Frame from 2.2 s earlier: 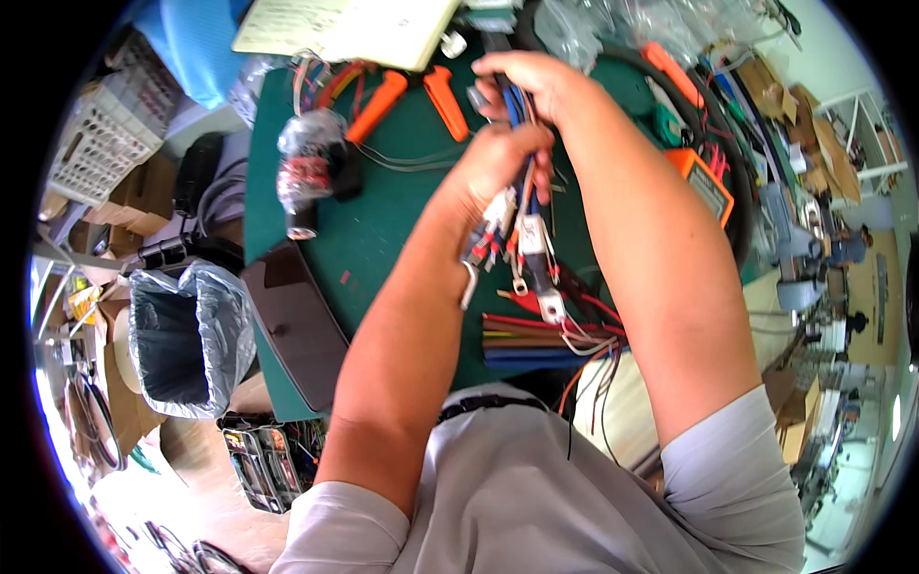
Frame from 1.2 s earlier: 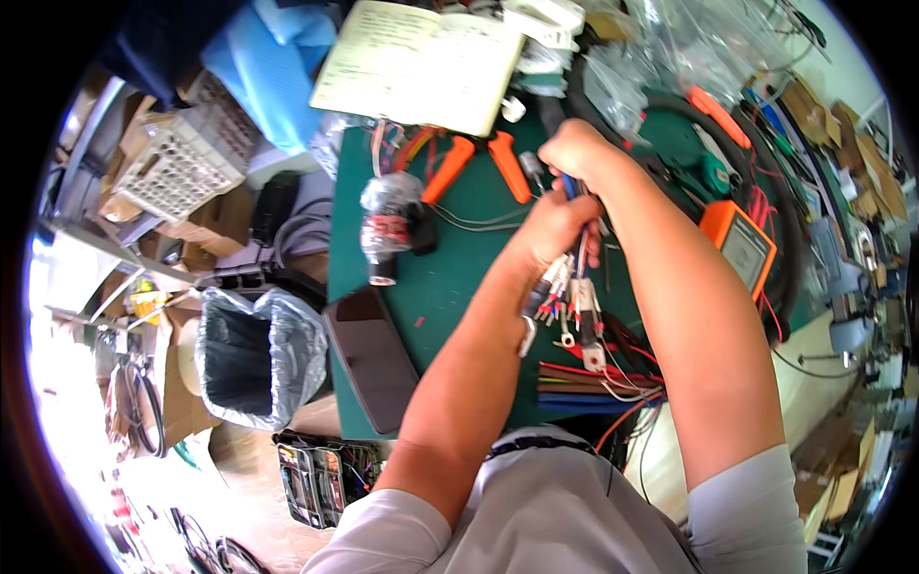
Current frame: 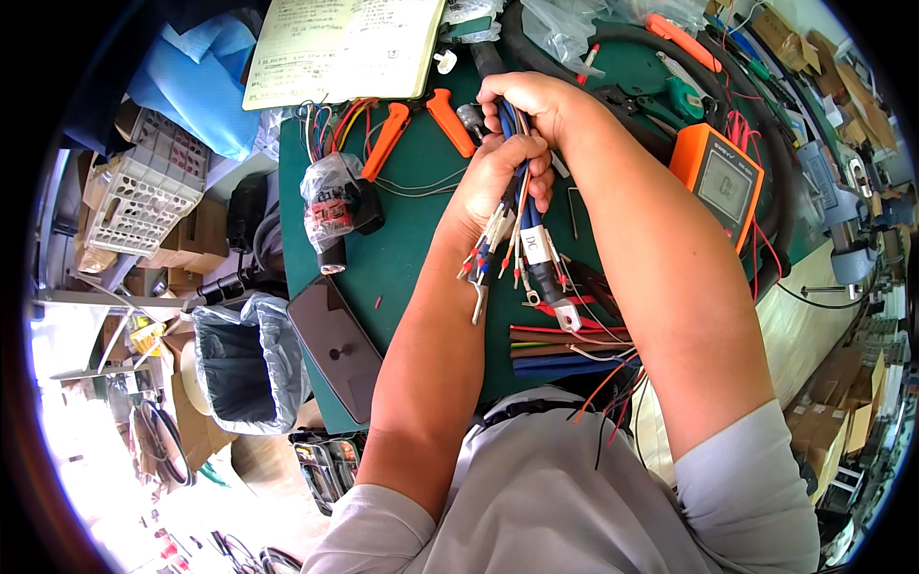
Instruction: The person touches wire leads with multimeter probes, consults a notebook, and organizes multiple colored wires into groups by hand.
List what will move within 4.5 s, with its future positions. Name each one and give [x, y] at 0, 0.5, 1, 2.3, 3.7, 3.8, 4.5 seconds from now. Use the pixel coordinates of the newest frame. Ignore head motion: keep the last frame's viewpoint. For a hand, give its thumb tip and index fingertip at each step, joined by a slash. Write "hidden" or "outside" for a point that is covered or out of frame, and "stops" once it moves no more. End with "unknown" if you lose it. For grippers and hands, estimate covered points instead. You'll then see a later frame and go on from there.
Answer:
black cable with multicolored wire ends: [518, 161] [522, 166] [519, 163] [502, 137] stops
left hand: [544, 139]/[531, 159] [549, 144]/[541, 162] [538, 135]/[535, 162] [503, 62]/[502, 78] [497, 54]/[498, 63] [497, 55]/[497, 64] [492, 48]/[491, 60]
right hand: [472, 96]/[480, 110] [476, 102]/[486, 114] [498, 85]/[536, 113] [524, 196]/[531, 224] [489, 164]/[509, 203] [494, 170]/[511, 205] [511, 181]/[531, 213]

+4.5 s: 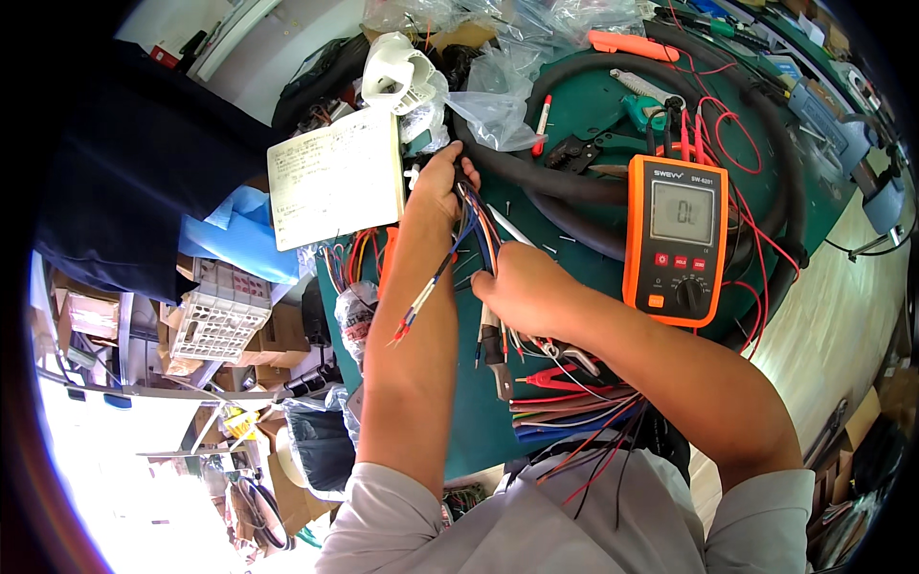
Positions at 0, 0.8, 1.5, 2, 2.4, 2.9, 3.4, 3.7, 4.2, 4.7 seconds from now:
black cable with multicolored wire ends: [481, 230] [488, 235] [489, 247] [498, 247] [502, 244] [495, 257] stops
left hand: [460, 141]/[464, 152] [462, 137]/[469, 155] [506, 232]/[498, 247] [490, 234]/[490, 243] [496, 235]/[482, 236] [454, 316]/[446, 293] [486, 410]/[486, 390] [492, 406]/[495, 391] [443, 428]/[445, 404] [400, 371]/[396, 354]
right hand: [483, 280]/[510, 300] [485, 286]/[514, 293] [509, 290]/[528, 296] [509, 230]/[527, 239] [526, 200]/[532, 199] [712, 382]/[693, 359] [613, 410]/[607, 379] [600, 421]/[614, 409] [644, 424]/[612, 407] [664, 357]/[645, 321]

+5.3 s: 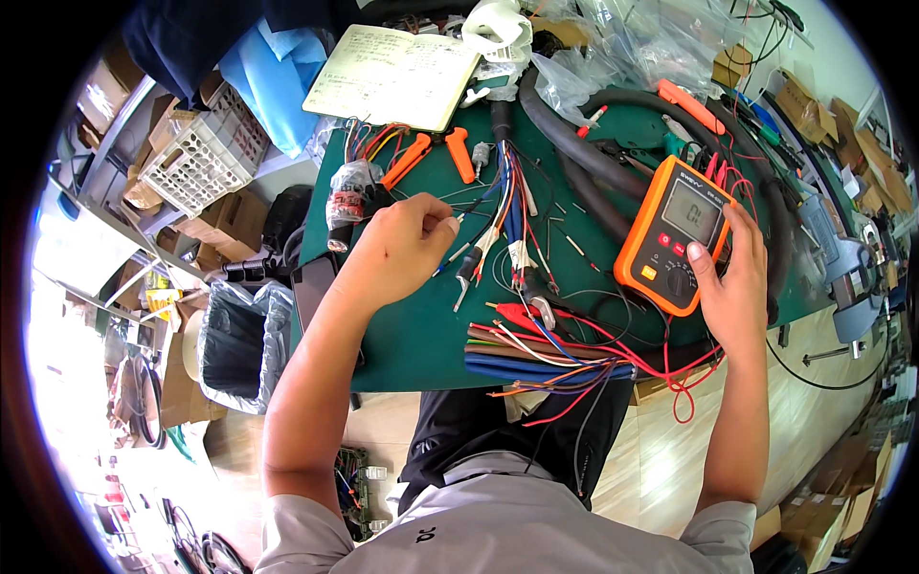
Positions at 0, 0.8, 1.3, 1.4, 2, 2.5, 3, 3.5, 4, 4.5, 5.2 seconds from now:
orange multimeter: [675, 234] [678, 234] [703, 255] [700, 253] [707, 242] stops
white plastic handle housing: [497, 29] [497, 29] [497, 29] [497, 29] [497, 29] [497, 29] [497, 29] [526, 26] stops
left hand: [450, 224]/[442, 216] [469, 220]/[464, 216] [472, 227]/[464, 218] [475, 227]/[467, 218] [410, 140]/[393, 125] [416, 131]/[431, 90] [487, 74]/[459, 46] [498, 60]/[501, 33] [422, 124]/[394, 72] [345, 101]/[340, 62] [400, 137]/[390, 91]
right hand: [700, 242]/[734, 205] [718, 209]/[707, 212] [750, 220]/[761, 208] [753, 217]/[767, 196] [642, 352]/[648, 323] [631, 366]/[633, 348] [625, 370]/[624, 353] [625, 363]/[626, 353] [623, 377]/[623, 360] stops

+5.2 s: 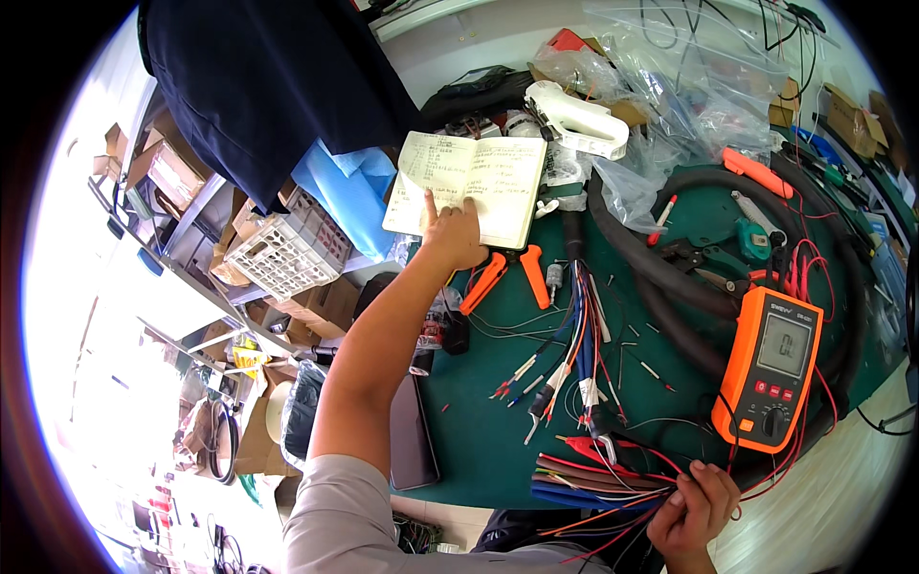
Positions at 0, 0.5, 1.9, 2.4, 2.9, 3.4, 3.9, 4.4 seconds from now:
left hand: [477, 249]/[463, 201] [504, 241]/[482, 191] [549, 318]/[602, 300] [566, 321]/[598, 322] [566, 286]/[563, 266] [542, 287]/[550, 277] [535, 296]/[546, 288] [570, 329]/[572, 327]
right hand: [684, 493]/[685, 479] [685, 491]/[687, 478] [735, 485]/[737, 471] [739, 473]/[743, 460] [697, 420]/[704, 401] [650, 361]/[661, 343] [572, 322]/[617, 340] [598, 313]/[604, 333]

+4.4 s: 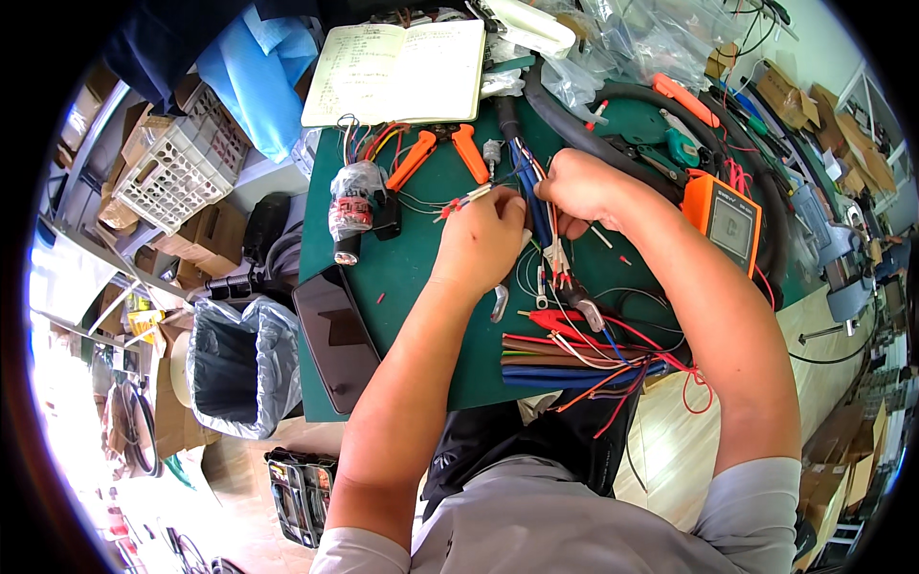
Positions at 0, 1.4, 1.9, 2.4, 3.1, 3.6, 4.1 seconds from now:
black cable with multicolored wire ends: [537, 198] [528, 129] [523, 104] [521, 110] [525, 119] [529, 146] [524, 160]
left hand: [517, 201]/[513, 203] [487, 175]/[486, 176] [521, 174]/[532, 195] [499, 157]/[521, 170] [526, 182]/[504, 161] [545, 156]/[536, 141] [529, 157]/[521, 156]
right hand: [540, 189]/[546, 210] [525, 117]/[542, 117] [501, 42]/[528, 58] [498, 45]/[528, 59] [517, 80]/[537, 89] [531, 133]/[538, 118] [541, 172]/[540, 145]

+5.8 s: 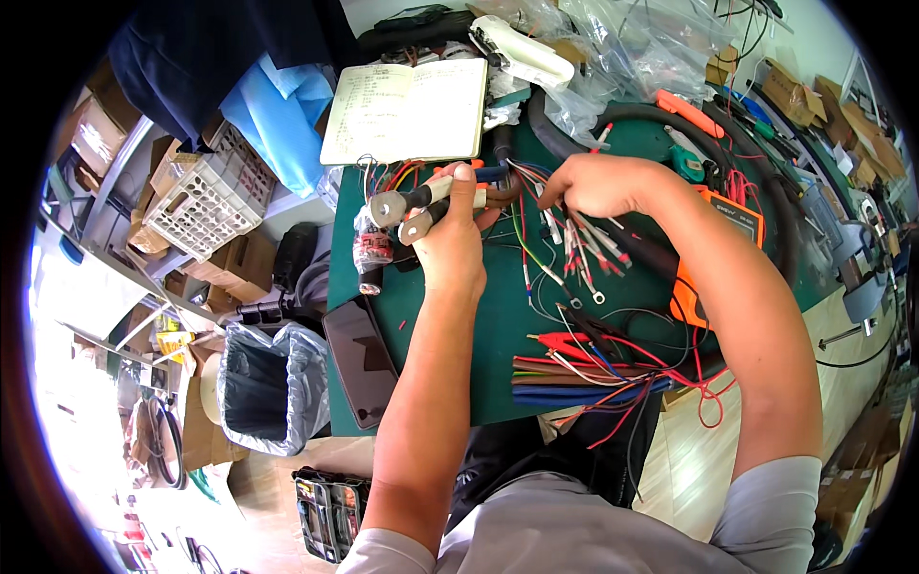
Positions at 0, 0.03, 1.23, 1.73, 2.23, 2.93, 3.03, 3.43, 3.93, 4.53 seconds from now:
left hand: [463, 168]/[463, 169] [465, 167]/[464, 168] [448, 136]/[458, 140] [399, 186]/[417, 187] [408, 193]/[422, 194] stops
right hand: [571, 202]/[546, 206] [569, 200]/[545, 204] [553, 204]/[564, 209] [543, 217]/[554, 216] [544, 218]/[553, 217] [543, 219]/[551, 219] [543, 219]/[551, 219] [544, 219]/[550, 219] stops

